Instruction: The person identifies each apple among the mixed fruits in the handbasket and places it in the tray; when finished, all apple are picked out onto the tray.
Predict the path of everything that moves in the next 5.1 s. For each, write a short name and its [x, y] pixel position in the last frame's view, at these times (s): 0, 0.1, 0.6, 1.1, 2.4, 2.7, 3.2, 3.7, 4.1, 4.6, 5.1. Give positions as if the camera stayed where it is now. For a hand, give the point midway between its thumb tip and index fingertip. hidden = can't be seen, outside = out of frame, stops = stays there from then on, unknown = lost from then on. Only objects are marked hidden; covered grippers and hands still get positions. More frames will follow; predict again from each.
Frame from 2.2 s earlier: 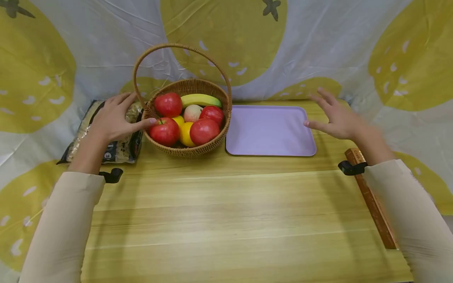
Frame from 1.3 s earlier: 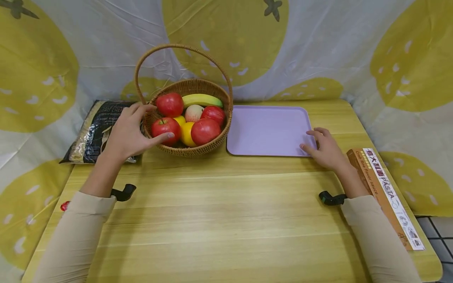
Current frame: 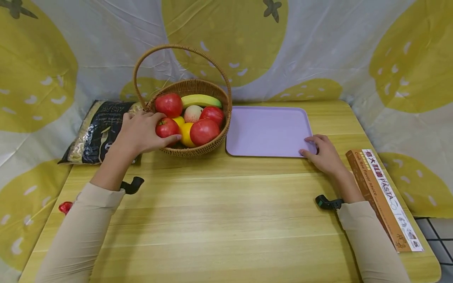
red apple: [166, 130] [166, 130] [166, 126] [171, 120] [243, 118] [259, 122] [261, 117] [255, 114] stops
left hand: [167, 127] [167, 128] [167, 124] [174, 116] [247, 115] [262, 120] [260, 113] [253, 110] [251, 111] [250, 114] [259, 121]

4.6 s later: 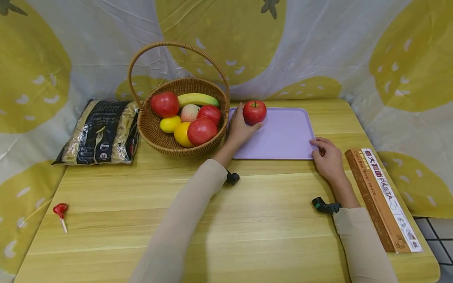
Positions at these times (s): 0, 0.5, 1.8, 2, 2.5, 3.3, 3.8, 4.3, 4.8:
left hand: [248, 113] [257, 120] [171, 94] [168, 94] [167, 94] [168, 97] [173, 100] stops

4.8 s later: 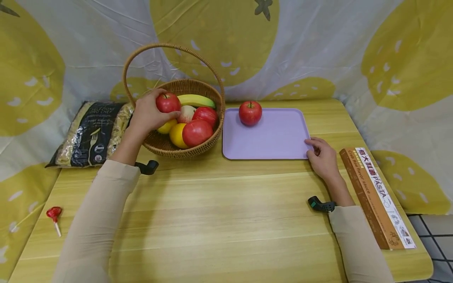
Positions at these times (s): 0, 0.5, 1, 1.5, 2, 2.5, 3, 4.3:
red apple: [168, 105] [170, 103] [178, 104] [206, 106] [252, 109] [271, 111] [278, 110] [279, 117]
left hand: [167, 101] [168, 97] [178, 99] [205, 103] [253, 107] [271, 108] [276, 107] [272, 124]

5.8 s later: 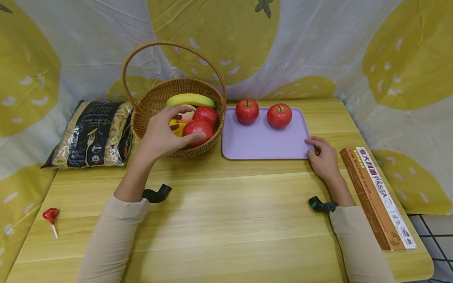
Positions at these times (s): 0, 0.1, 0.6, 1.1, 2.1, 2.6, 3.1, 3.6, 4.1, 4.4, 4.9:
red apple: [197, 133] [197, 133] [197, 133] [198, 132] [194, 127] [194, 127] [196, 121] [211, 117] [245, 125] [254, 129] [250, 134]
left hand: [192, 122] [193, 122] [194, 124] [199, 124] [196, 124] [194, 126] [196, 119] [214, 114] [246, 123] [254, 126] [250, 130]

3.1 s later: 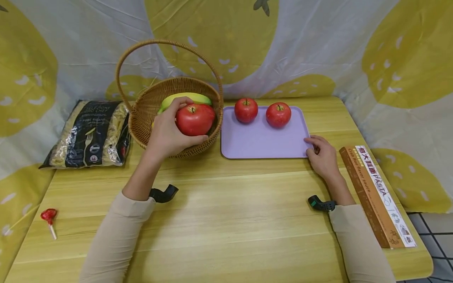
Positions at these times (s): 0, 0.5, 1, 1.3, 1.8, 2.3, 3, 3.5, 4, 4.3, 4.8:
red apple: [194, 120] [209, 116] [244, 124] [253, 128] [249, 133] stops
left hand: [195, 118] [212, 113] [245, 121] [253, 125] [249, 129] [246, 131] [245, 136] [226, 121] [196, 105] [194, 108] [197, 110]

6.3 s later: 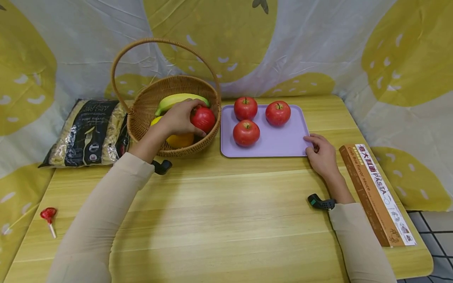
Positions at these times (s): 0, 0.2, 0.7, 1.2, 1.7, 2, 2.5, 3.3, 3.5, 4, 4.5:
red apple: [202, 119] [203, 117] [195, 109] [194, 108] [217, 108] [236, 109] [267, 115] [283, 130] [283, 131] stops
left hand: [201, 121] [201, 119] [194, 109] [196, 106] [219, 106] [237, 106] [269, 112] [281, 125] stops

